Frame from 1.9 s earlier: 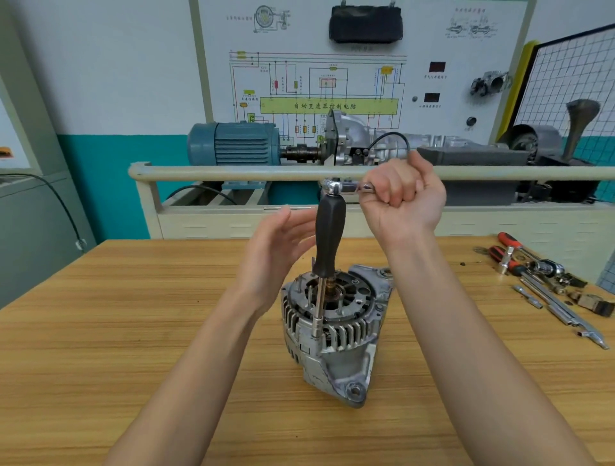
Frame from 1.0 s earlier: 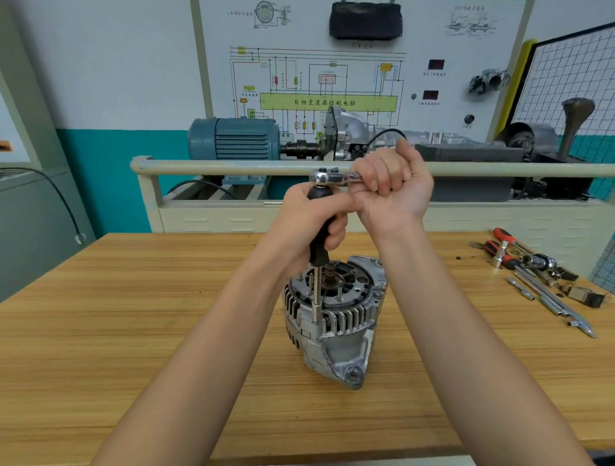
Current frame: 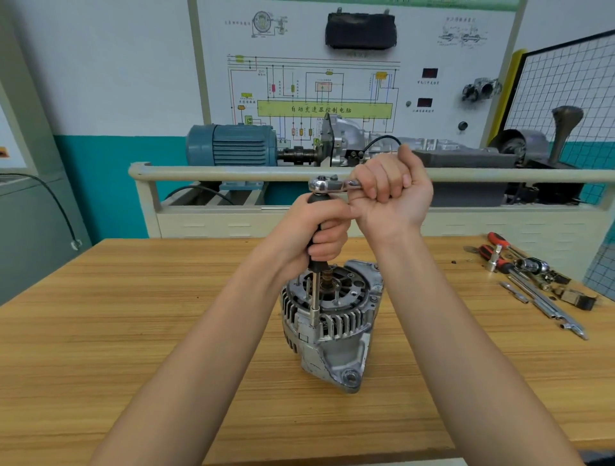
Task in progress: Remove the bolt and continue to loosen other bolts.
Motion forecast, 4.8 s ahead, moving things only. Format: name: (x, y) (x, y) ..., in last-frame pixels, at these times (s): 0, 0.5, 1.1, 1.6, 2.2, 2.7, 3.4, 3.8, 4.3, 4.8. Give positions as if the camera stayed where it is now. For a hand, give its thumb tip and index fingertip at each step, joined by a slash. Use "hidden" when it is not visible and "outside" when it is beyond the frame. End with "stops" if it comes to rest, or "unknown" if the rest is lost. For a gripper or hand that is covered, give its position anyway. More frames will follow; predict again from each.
ratchet wrench with red handle: (360, 184) (374, 193) (381, 190) (356, 183) (364, 194) (358, 182) (352, 182) (368, 196) (359, 183) (374, 187)
left hand: (359, 214)/(324, 225) (336, 211)/(317, 216) (352, 216)/(328, 222) (349, 214)/(324, 224) (334, 206)/(317, 213) (348, 211)/(314, 224) (358, 214)/(322, 225) (339, 207)/(318, 212) (356, 221)/(326, 225) (336, 214)/(317, 214)
right hand: (395, 148)/(408, 187) (390, 152)/(402, 207) (412, 154)/(421, 199) (387, 142)/(401, 183) (372, 153)/(377, 192) (389, 146)/(402, 184) (384, 144)/(396, 183) (376, 152)/(390, 188) (394, 151)/(404, 188) (388, 140)/(400, 195)

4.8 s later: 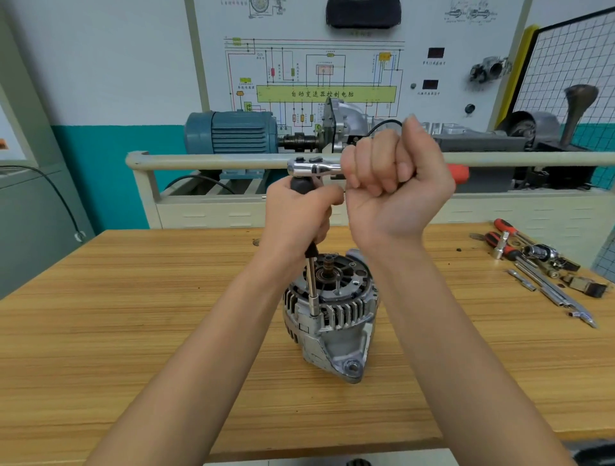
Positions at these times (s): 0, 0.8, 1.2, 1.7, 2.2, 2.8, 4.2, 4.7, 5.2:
ratchet wrench with red handle: (375, 170) (381, 173) (369, 167) (366, 166) (387, 178) (368, 167) (379, 170) (380, 184) (365, 167)
left hand: (336, 200)/(315, 201) (340, 200)/(318, 205) (351, 202)/(317, 215) (349, 207)/(324, 213) (342, 201)/(322, 207) (356, 197)/(324, 212) (344, 195)/(324, 208) (339, 189)/(320, 202) (362, 198)/(333, 212)
right hand: (390, 118)/(403, 179) (399, 124)/(411, 184) (401, 129)/(414, 171) (399, 120)/(411, 169) (403, 130)/(414, 188) (406, 128)/(417, 170) (403, 119)/(419, 176) (389, 138)/(392, 189) (406, 128)/(418, 171)

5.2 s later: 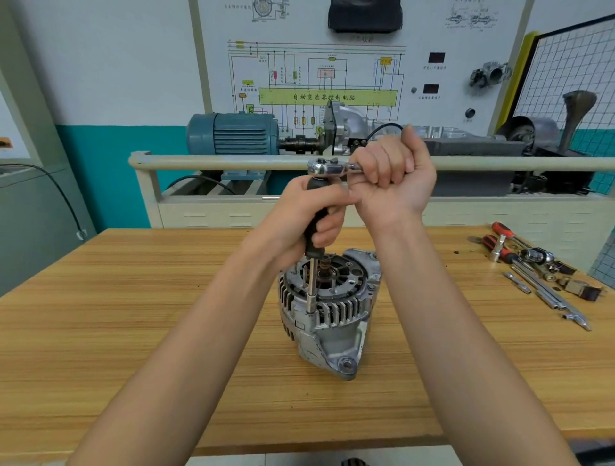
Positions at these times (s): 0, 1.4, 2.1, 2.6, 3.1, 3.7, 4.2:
ratchet wrench with red handle: (360, 168) (369, 180) (368, 189) (366, 169) (376, 176) (376, 181) (355, 166)
left hand: (357, 199)/(328, 212) (336, 195)/(314, 202) (331, 190)/(319, 199) (356, 200)/(321, 212) (336, 198)/(314, 203) (334, 195)/(316, 202) (349, 196)/(322, 211)
right hand: (400, 131)/(411, 173) (375, 135)/(392, 194) (365, 145)/(374, 199) (401, 133)/(411, 172) (384, 132)/(399, 190) (384, 139)/(396, 197) (394, 127)/(406, 168)

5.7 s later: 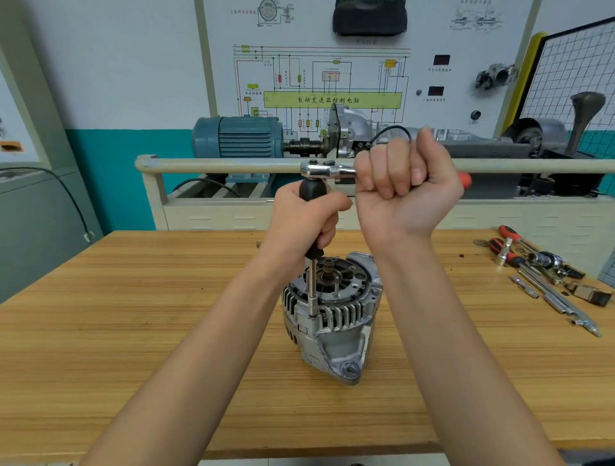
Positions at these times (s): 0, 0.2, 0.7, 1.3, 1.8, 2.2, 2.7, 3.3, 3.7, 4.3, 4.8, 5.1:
ratchet wrench with red handle: (382, 174) (371, 172) (375, 183) (377, 180) (369, 171) (366, 190) (372, 171) (374, 173) (383, 177) (366, 169) (361, 191) (374, 170)
left hand: (347, 206)/(324, 210) (364, 206)/(333, 217) (339, 197)/(315, 206) (342, 196)/(318, 206) (355, 201)/(324, 213) (336, 193)/(319, 204) (359, 203)/(323, 214) (341, 199)/(319, 205) (350, 199)/(317, 208) (357, 206)/(330, 214) (334, 192)/(317, 203) (346, 199)/(322, 206)
right hand: (405, 127)/(416, 181) (407, 140)/(419, 179) (381, 138)/(395, 194) (387, 134)/(397, 185) (405, 134)/(417, 175) (360, 147)/(371, 202) (408, 135)/(419, 177) (393, 125)/(407, 181) (407, 134)/(420, 183) (406, 130)/(416, 175) (356, 149)/(370, 203) (397, 126)/(412, 177)

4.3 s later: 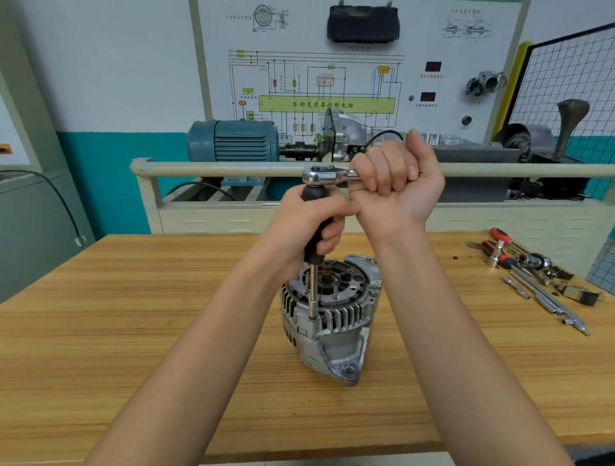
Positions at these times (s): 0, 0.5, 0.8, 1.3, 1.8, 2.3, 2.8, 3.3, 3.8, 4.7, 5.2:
ratchet wrench with red handle: (365, 174) (364, 195) (374, 175) (361, 190) (371, 175) (374, 181) (376, 177) (372, 175) (354, 196) (360, 195) (373, 174)
left hand: (356, 210)/(331, 217) (333, 196)/(318, 206) (346, 202)/(323, 210) (332, 195)/(318, 203) (358, 207)/(327, 218) (338, 201)/(317, 208) (339, 205)/(312, 213) (352, 213)/(324, 219) (343, 196)/(345, 209) (342, 191)/(338, 210) (351, 202)/(321, 210)
right hand: (404, 136)/(414, 179) (358, 155)/(372, 207) (396, 132)/(410, 182) (356, 146)/(363, 195) (406, 141)/(416, 182) (385, 138)/(400, 195) (395, 133)/(406, 183) (404, 137)/(415, 181) (337, 156)/(347, 213) (350, 154)/(351, 204) (404, 143)/(415, 181)

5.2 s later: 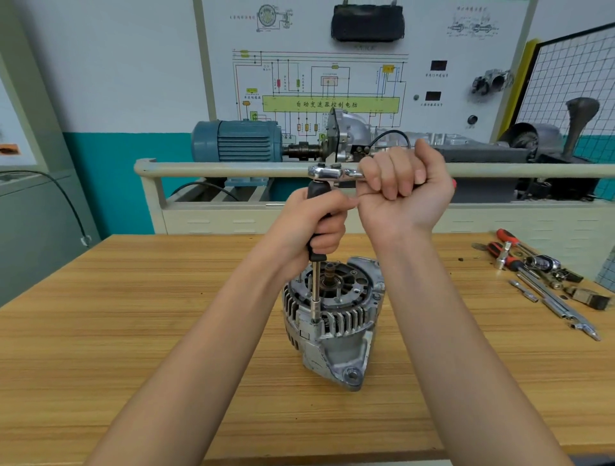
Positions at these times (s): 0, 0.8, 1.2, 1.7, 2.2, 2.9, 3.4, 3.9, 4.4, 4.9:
ratchet wrench with red handle: (377, 176) (369, 175) (373, 184) (370, 174) (375, 190) (358, 188) (354, 174) (372, 193) (379, 177) (381, 175)
left hand: (355, 204)/(324, 212) (362, 209)/(333, 224) (334, 199)/(318, 213) (355, 203)/(326, 217) (337, 198)/(320, 208) (323, 195)/(313, 205) (352, 206)/(326, 221) (336, 200)/(319, 210) (356, 201)/(318, 213) (351, 199)/(325, 211)
right hand: (409, 144)/(420, 183) (404, 138)/(417, 180) (370, 146)/(385, 188) (405, 135)/(419, 179) (374, 144)/(389, 205) (354, 144)/(361, 191) (394, 134)/(405, 176) (370, 151)/(379, 200) (406, 137)/(419, 183) (398, 126)/(415, 183)

